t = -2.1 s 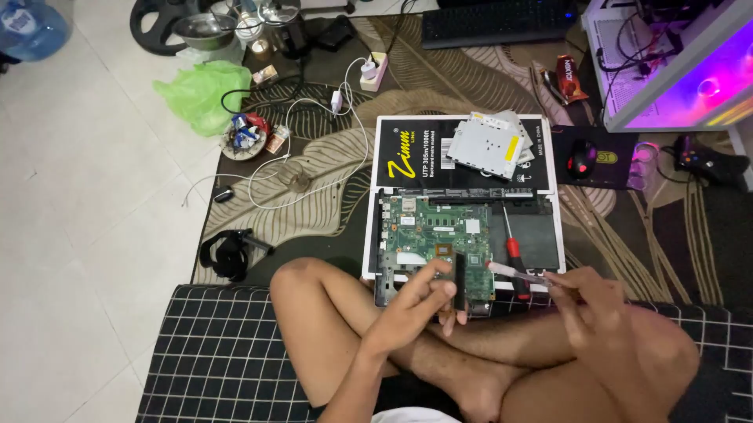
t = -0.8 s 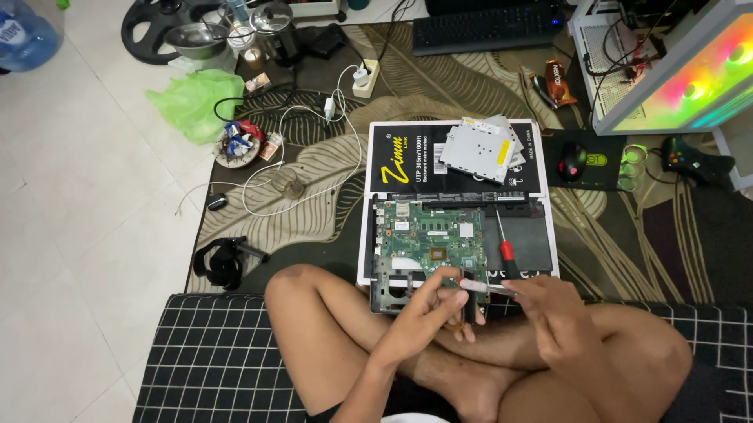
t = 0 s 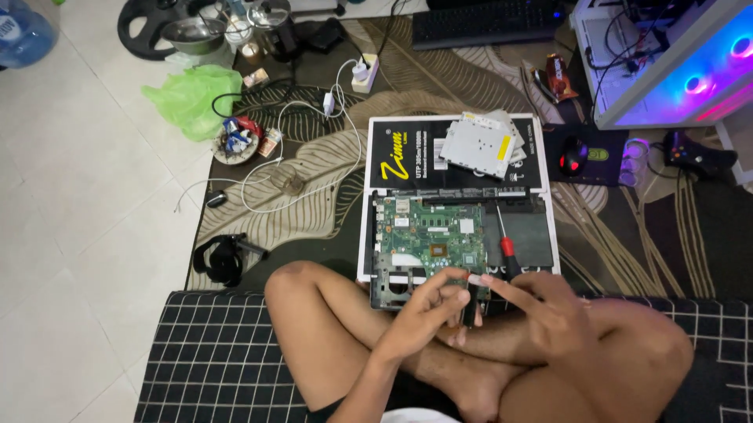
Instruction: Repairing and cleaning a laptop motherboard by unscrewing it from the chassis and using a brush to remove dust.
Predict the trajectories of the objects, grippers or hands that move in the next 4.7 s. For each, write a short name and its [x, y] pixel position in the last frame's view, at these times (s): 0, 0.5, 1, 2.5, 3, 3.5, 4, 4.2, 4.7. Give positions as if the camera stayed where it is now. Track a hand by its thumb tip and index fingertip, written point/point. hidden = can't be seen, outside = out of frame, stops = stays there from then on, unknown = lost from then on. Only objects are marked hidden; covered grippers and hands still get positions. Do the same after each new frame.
laptop heatsink with copper heat pipe: [468, 303] [479, 301] [482, 295] [479, 291] [480, 293] [473, 288] [467, 284] [475, 284] [468, 284]
toothbrush with red and white bristles: [501, 286] [516, 279] [533, 275] [529, 281] [527, 285] [515, 289] [529, 279] [516, 289] [533, 290]
left hand: [463, 297]/[474, 280] [475, 292]/[483, 278] [478, 302]/[485, 286] [476, 293]/[478, 272] [479, 296]/[479, 278] [472, 294]/[475, 266] [461, 290]/[469, 259] [467, 291]/[474, 262] [461, 289]/[466, 259]
right hand: [522, 308]/[491, 280] [538, 287]/[509, 275] [549, 276]/[530, 267] [535, 288]/[527, 294] [525, 291]/[517, 287] [515, 300]/[505, 289] [522, 289]/[511, 273] [515, 300]/[506, 291] [527, 302]/[515, 287]

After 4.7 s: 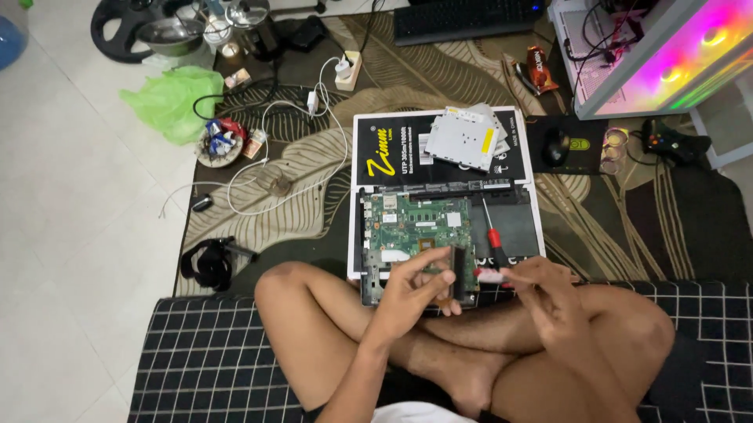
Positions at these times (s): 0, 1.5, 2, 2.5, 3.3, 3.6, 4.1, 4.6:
laptop heatsink with copper heat pipe: [455, 274] [460, 261] [457, 263] [445, 256] [454, 261] [460, 270] [470, 283] [461, 272]
toothbrush with red and white bristles: [518, 277] [503, 281] [495, 290] [504, 277] [507, 270] [506, 263] [503, 259] [519, 249]
left hand: [448, 279]/[453, 249] [452, 269]/[450, 236] [450, 269]/[446, 235] [438, 254]/[438, 232] [446, 260]/[446, 235] [453, 271]/[453, 245] [462, 282]/[465, 254] [455, 279]/[454, 248]
right hand: [512, 289]/[501, 274] [504, 289]/[494, 281] [501, 300]/[485, 293] [501, 283]/[491, 281] [508, 275]/[497, 270] [506, 268]/[495, 264] [500, 269]/[493, 260] [519, 259]/[512, 246]

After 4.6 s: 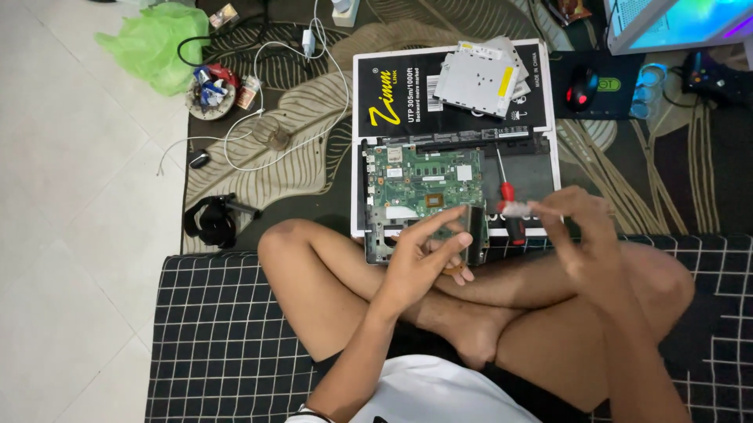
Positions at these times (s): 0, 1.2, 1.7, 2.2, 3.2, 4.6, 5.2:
laptop heatsink with copper heat pipe: [473, 236] [471, 251] [532, 201] [495, 171] [475, 196] [468, 201] [509, 144]
toothbrush with red and white bristles: [539, 210] [511, 262] [596, 246] [542, 204] [496, 209] [471, 212] [550, 153]
left hand: [466, 244]/[466, 210] [470, 260]/[474, 252] [478, 219]/[477, 176] [489, 147]/[497, 139] [473, 173]/[435, 188] [469, 169]/[429, 181] [439, 133]/[459, 121]
right hand: [538, 221]/[531, 208] [515, 269]/[497, 257] [559, 231]/[563, 254] [506, 210]/[508, 199] [528, 224]/[514, 206] [467, 218]/[469, 215] [515, 169]/[508, 175]

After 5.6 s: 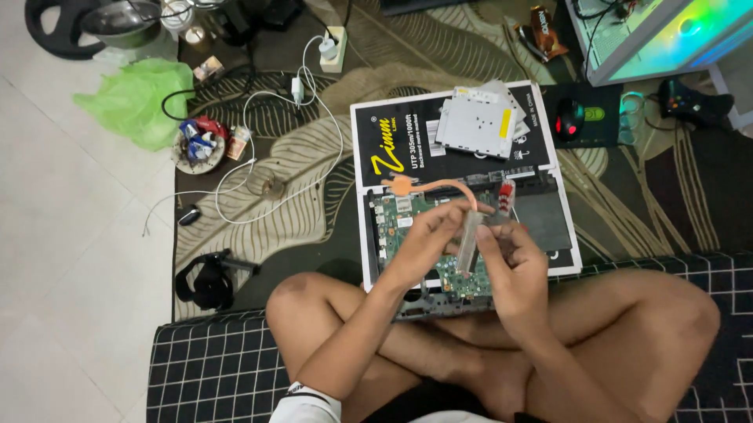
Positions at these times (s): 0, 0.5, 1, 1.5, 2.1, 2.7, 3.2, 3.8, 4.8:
laptop heatsink with copper heat pipe: [471, 217] [458, 236] [447, 234] [452, 232] [440, 217] [446, 218] [456, 220] [488, 223] [463, 206]
toothbrush with red and white bristles: [501, 216] [492, 241] [513, 230] [484, 249] [474, 255] [482, 255] [508, 254] [556, 215] [504, 228]
left hand: [460, 208]/[480, 212] [453, 209]/[457, 223] [440, 208]/[445, 219] [443, 208]/[445, 220] [439, 208]/[437, 210] [442, 205]/[452, 203] [449, 217]/[458, 206] [469, 223]/[498, 242] [436, 207]/[465, 203]
right hand: [478, 228]/[475, 247] [506, 244]/[497, 241] [523, 236]/[517, 234] [496, 250]/[492, 246] [480, 264]/[480, 254] [496, 263]/[490, 253] [479, 252]/[483, 240] [528, 214]/[533, 223] [518, 232]/[519, 232]

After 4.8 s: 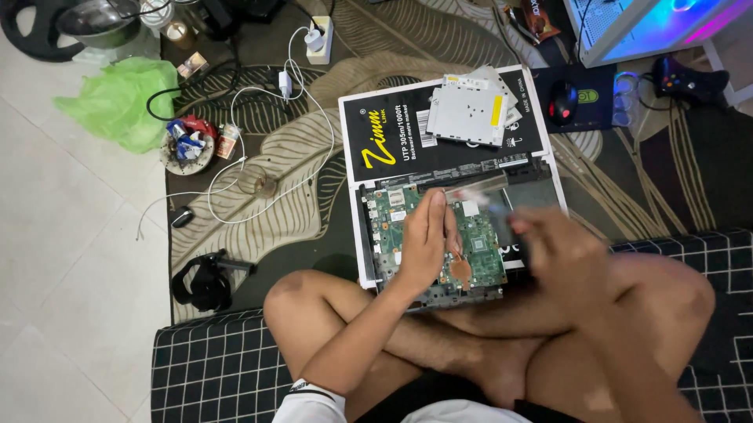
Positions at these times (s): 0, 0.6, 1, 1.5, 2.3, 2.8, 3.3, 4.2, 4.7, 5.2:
laptop heatsink with copper heat pipe: [461, 197] [454, 195] [459, 194] [445, 189] [427, 179] [461, 219] [456, 201] [459, 205] [458, 210] [462, 217]
toothbrush with red and white bristles: [504, 219] [491, 210] [469, 216] [486, 207] [496, 219] [596, 179] [521, 205] [543, 184] [545, 190] [602, 165]
left hand: [434, 198]/[464, 194] [424, 199]/[454, 187] [428, 201]/[455, 194] [416, 195]/[447, 186] [403, 190]/[430, 167] [446, 217]/[463, 210] [435, 192]/[443, 189] [441, 195]/[450, 192] [436, 195]/[447, 195] [442, 199]/[454, 202]
right hand: [518, 222]/[519, 223] [501, 228]/[517, 231] [476, 232]/[488, 238] [489, 230]/[502, 234] [489, 244]/[489, 238] [566, 211]/[565, 200] [531, 224]/[533, 229] [558, 207]/[561, 200] [568, 218]/[565, 207] [603, 179]/[607, 176]

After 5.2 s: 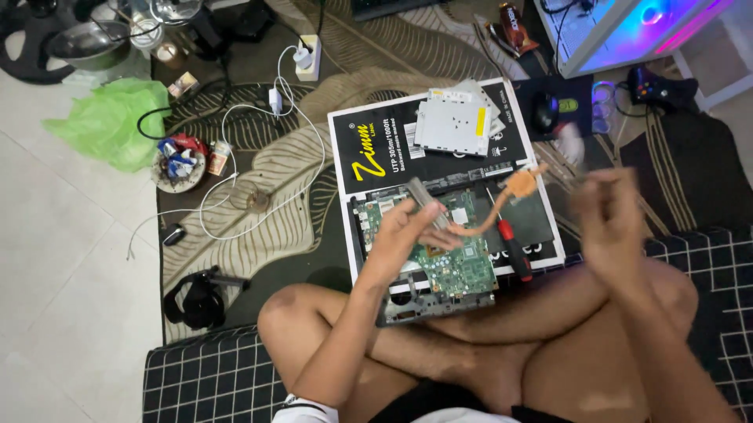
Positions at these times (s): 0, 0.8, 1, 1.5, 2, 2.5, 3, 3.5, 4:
laptop heatsink with copper heat pipe: [452, 227] [506, 212] [512, 216] [506, 218] [500, 219] [491, 208] [447, 196] [439, 193] [430, 188]
toothbrush with red and white bristles: [584, 174] [651, 164] [660, 168] [635, 176] [623, 171] [611, 164] [479, 220] [481, 204] [499, 197]
left hand: [431, 210]/[444, 212] [465, 259]/[486, 201] [456, 219]/[438, 188] [454, 220]/[435, 215] [440, 211]/[413, 230] [485, 239]/[500, 234] [440, 213]/[457, 222] [430, 210]/[451, 221] [416, 207]/[437, 218]
right hand: [586, 187]/[589, 184] [597, 178]/[585, 186] [603, 182]/[593, 191] [584, 186]/[568, 193] [573, 189]/[558, 194] [562, 184]/[561, 182] [486, 236]/[488, 234] [489, 221]/[489, 219] [505, 216]/[509, 217]

